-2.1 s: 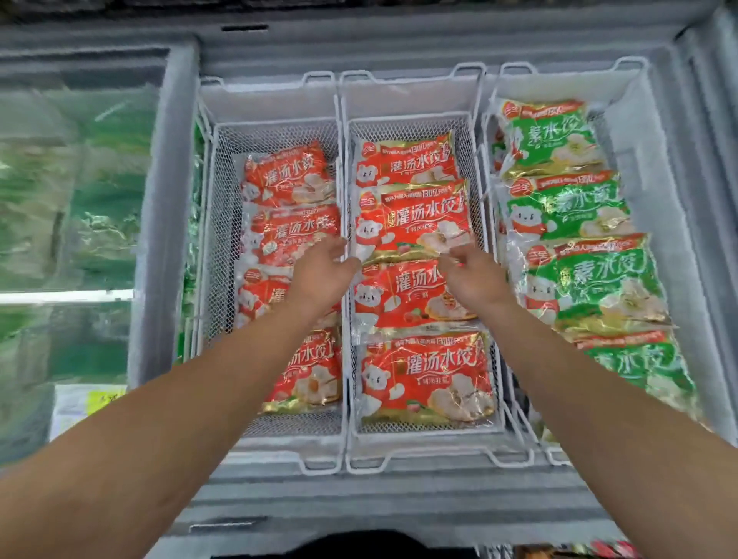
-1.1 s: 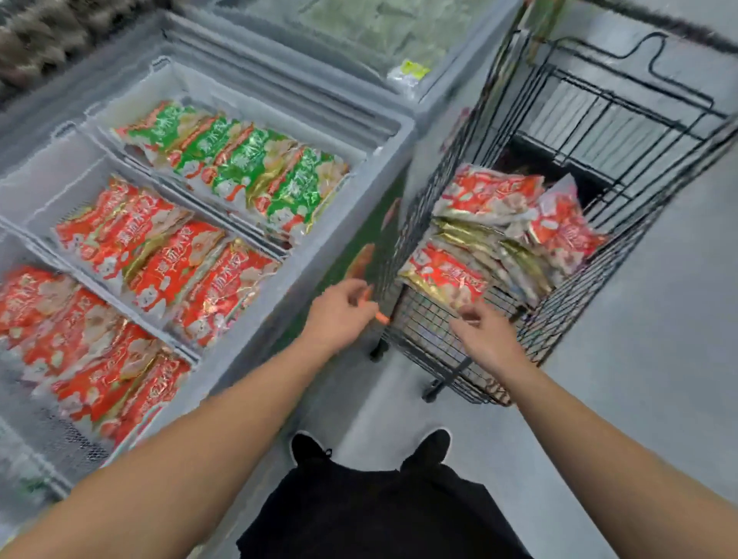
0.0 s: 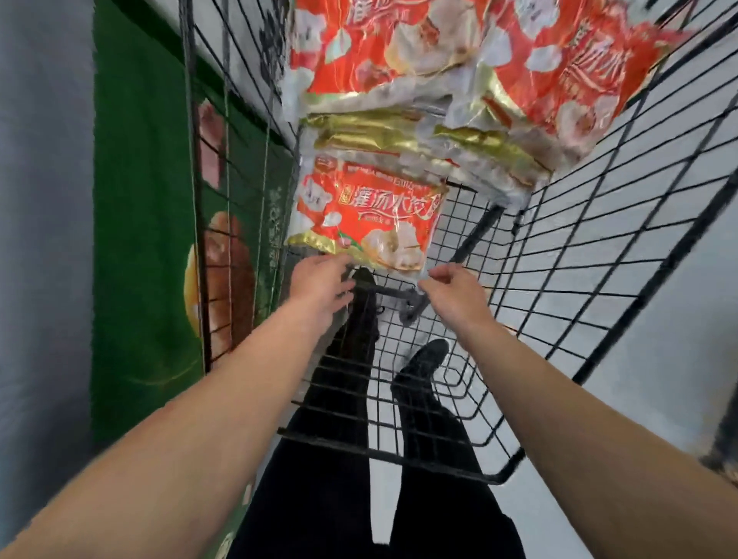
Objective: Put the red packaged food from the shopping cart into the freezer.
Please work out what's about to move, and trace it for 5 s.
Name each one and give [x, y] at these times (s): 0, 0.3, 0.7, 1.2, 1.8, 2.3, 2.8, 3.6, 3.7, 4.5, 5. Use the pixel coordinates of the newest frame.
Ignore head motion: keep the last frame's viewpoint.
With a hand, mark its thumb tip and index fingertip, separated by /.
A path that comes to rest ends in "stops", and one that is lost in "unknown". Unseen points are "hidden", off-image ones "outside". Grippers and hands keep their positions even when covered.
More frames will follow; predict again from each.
red and gold dumpling bag: [367, 213] [370, 211] [385, 250] [399, 262] [394, 317] outside outside outside outside outside outside
left hand: [353, 258]/[342, 260] [350, 233]/[348, 244] [362, 280]/[357, 290] [340, 239]/[333, 243] [308, 315]/[316, 332] outside outside outside outside outside outside
right hand: [424, 278]/[431, 271] [407, 235]/[431, 233] [423, 267]/[449, 263] [456, 273]/[449, 279] [479, 306]/[480, 318] outside outside outside outside outside outside

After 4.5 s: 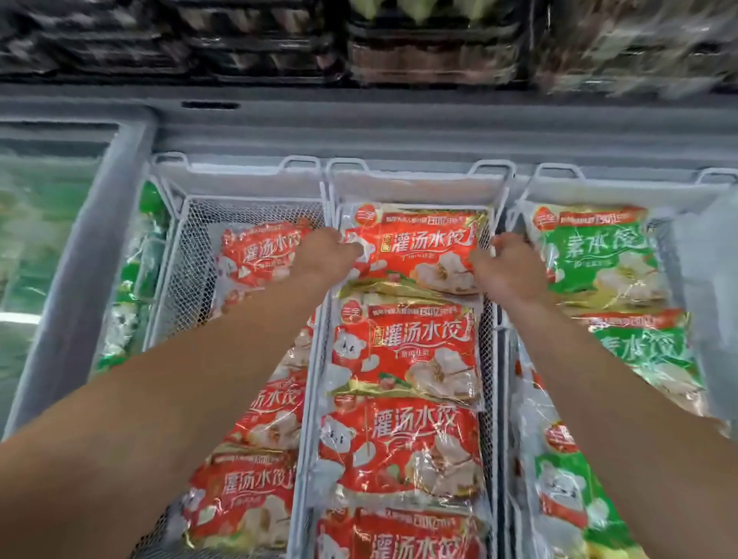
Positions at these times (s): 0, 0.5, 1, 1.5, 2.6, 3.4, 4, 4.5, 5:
left hand: [355, 244]/[348, 247] [297, 410]/[293, 359] outside outside outside outside outside outside outside
right hand: [475, 247]/[488, 246] [399, 407]/[426, 366] outside outside outside outside outside outside outside

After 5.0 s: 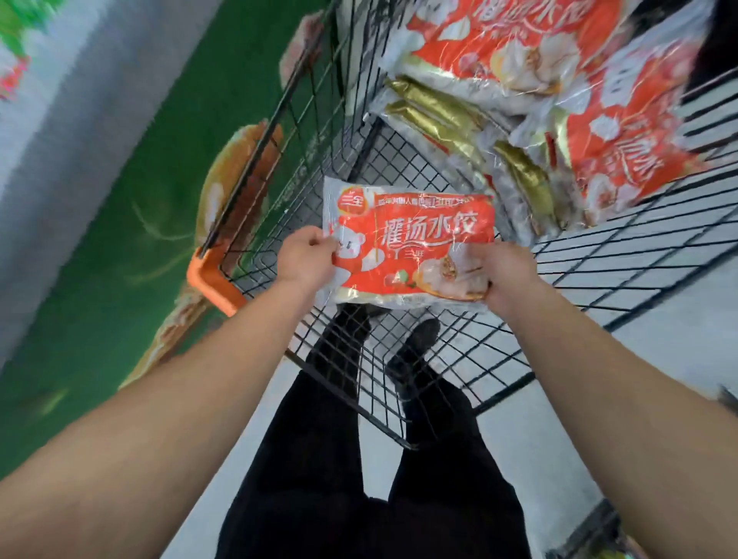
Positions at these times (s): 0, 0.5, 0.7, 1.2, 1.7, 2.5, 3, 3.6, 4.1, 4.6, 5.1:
red dumpling bag with clear edges: [407, 246] [346, 390] [233, 465] outside outside outside stops
black wire shopping cart: [484, 184] [484, 184] [484, 184] [484, 184] [484, 184] [484, 184] [484, 184] [484, 184] [488, 181] [446, 231] [433, 243]
left hand: [334, 241]/[335, 251] [205, 442]/[203, 464] outside outside outside outside outside [5, 369]/[36, 341] [242, 379]/[266, 318] [200, 418]/[237, 370] [177, 412]/[202, 381]
right hand: [458, 258]/[459, 252] [482, 371]/[458, 380] [371, 435]/[345, 442] outside outside outside outside [246, 391]/[257, 373] [348, 420]/[352, 393] [327, 450]/[323, 435] [284, 478]/[292, 456]

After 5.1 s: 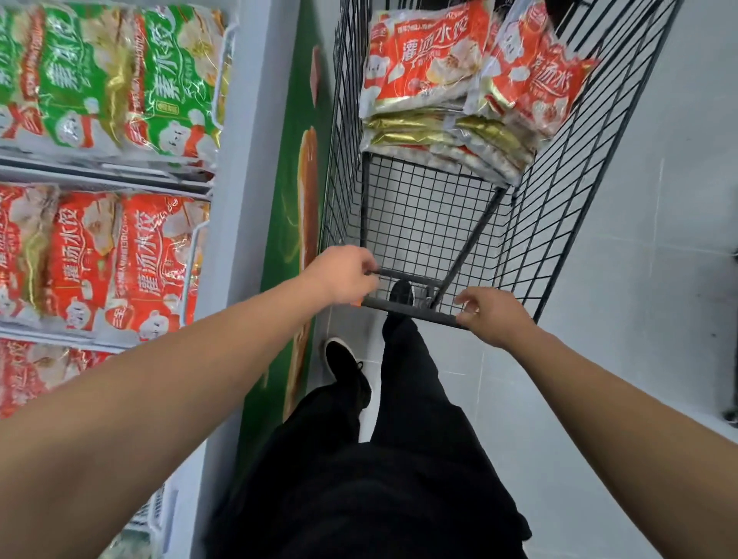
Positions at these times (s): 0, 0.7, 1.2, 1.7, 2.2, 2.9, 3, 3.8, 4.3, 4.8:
red dumpling bag with clear edges: [424, 58] [424, 58] [441, 49] [475, 118] [447, 151] [36, 415] outside outside [71, 420] [123, 425]
black wire shopping cart: [461, 138] [463, 93] stops
left hand: [374, 277]/[374, 266] [480, 38]/[470, 35] [475, 58]/[477, 59] [432, 106]/[428, 105] [389, 151]/[397, 153] outside outside outside outside/[9, 535] [53, 474]/[59, 473]
right hand: [461, 312]/[456, 304] [519, 97]/[518, 97] [515, 52]/[505, 66] [535, 95]/[529, 93] [512, 104]/[503, 110] [40, 392]/outside outside outside [36, 356]/[39, 365] [96, 422]/[96, 417]

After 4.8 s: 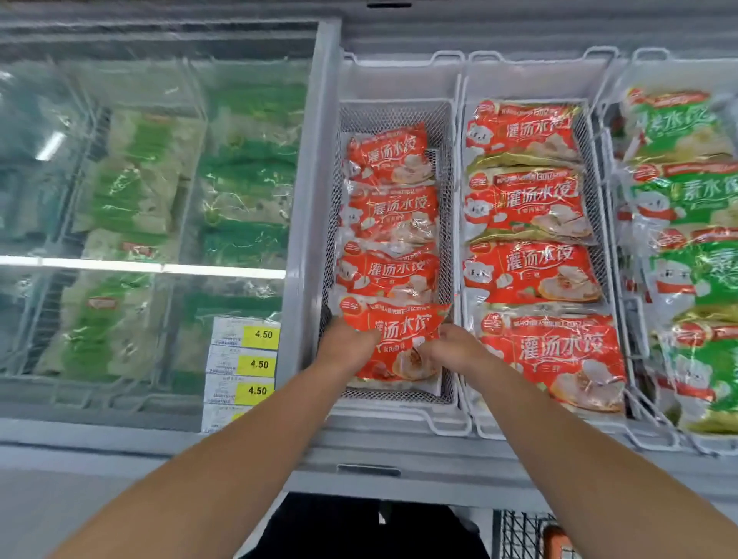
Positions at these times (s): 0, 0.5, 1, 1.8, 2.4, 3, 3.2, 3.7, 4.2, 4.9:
left hand: [380, 333]/[374, 327] [401, 404]/[399, 396] outside outside outside outside outside outside outside outside
right hand: [418, 352]/[415, 342] [469, 417]/[467, 398] outside outside outside outside outside outside outside outside

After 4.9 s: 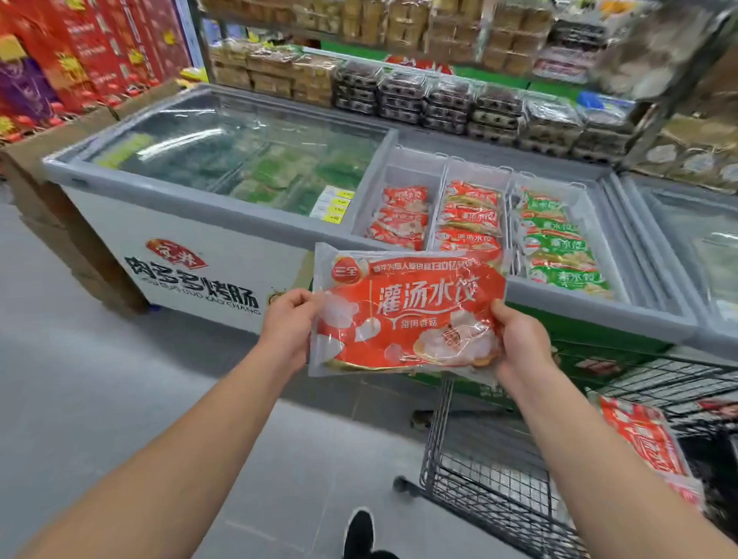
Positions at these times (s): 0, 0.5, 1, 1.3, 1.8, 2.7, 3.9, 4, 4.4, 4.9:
red dumpling bag with clear edges: [409, 311] [400, 274] [407, 252] [419, 248] [407, 243] [396, 226] [397, 230] [397, 230] [397, 230] hidden
left hand: [326, 297]/[323, 307] [344, 241]/[345, 247] [369, 211]/[369, 213] [384, 210]/[379, 209] [392, 208]/[391, 210] [401, 199]/[397, 204] [453, 355]/[472, 348] [468, 393]/[487, 383] [547, 492]/[563, 471] [652, 476]/[650, 453]
right hand: [487, 304]/[473, 305] [455, 256]/[449, 261] [447, 231]/[444, 232] [451, 220]/[445, 224] [430, 219]/[432, 217] [412, 207]/[415, 212] [466, 418]/[493, 421] [480, 478]/[509, 482] outside outside

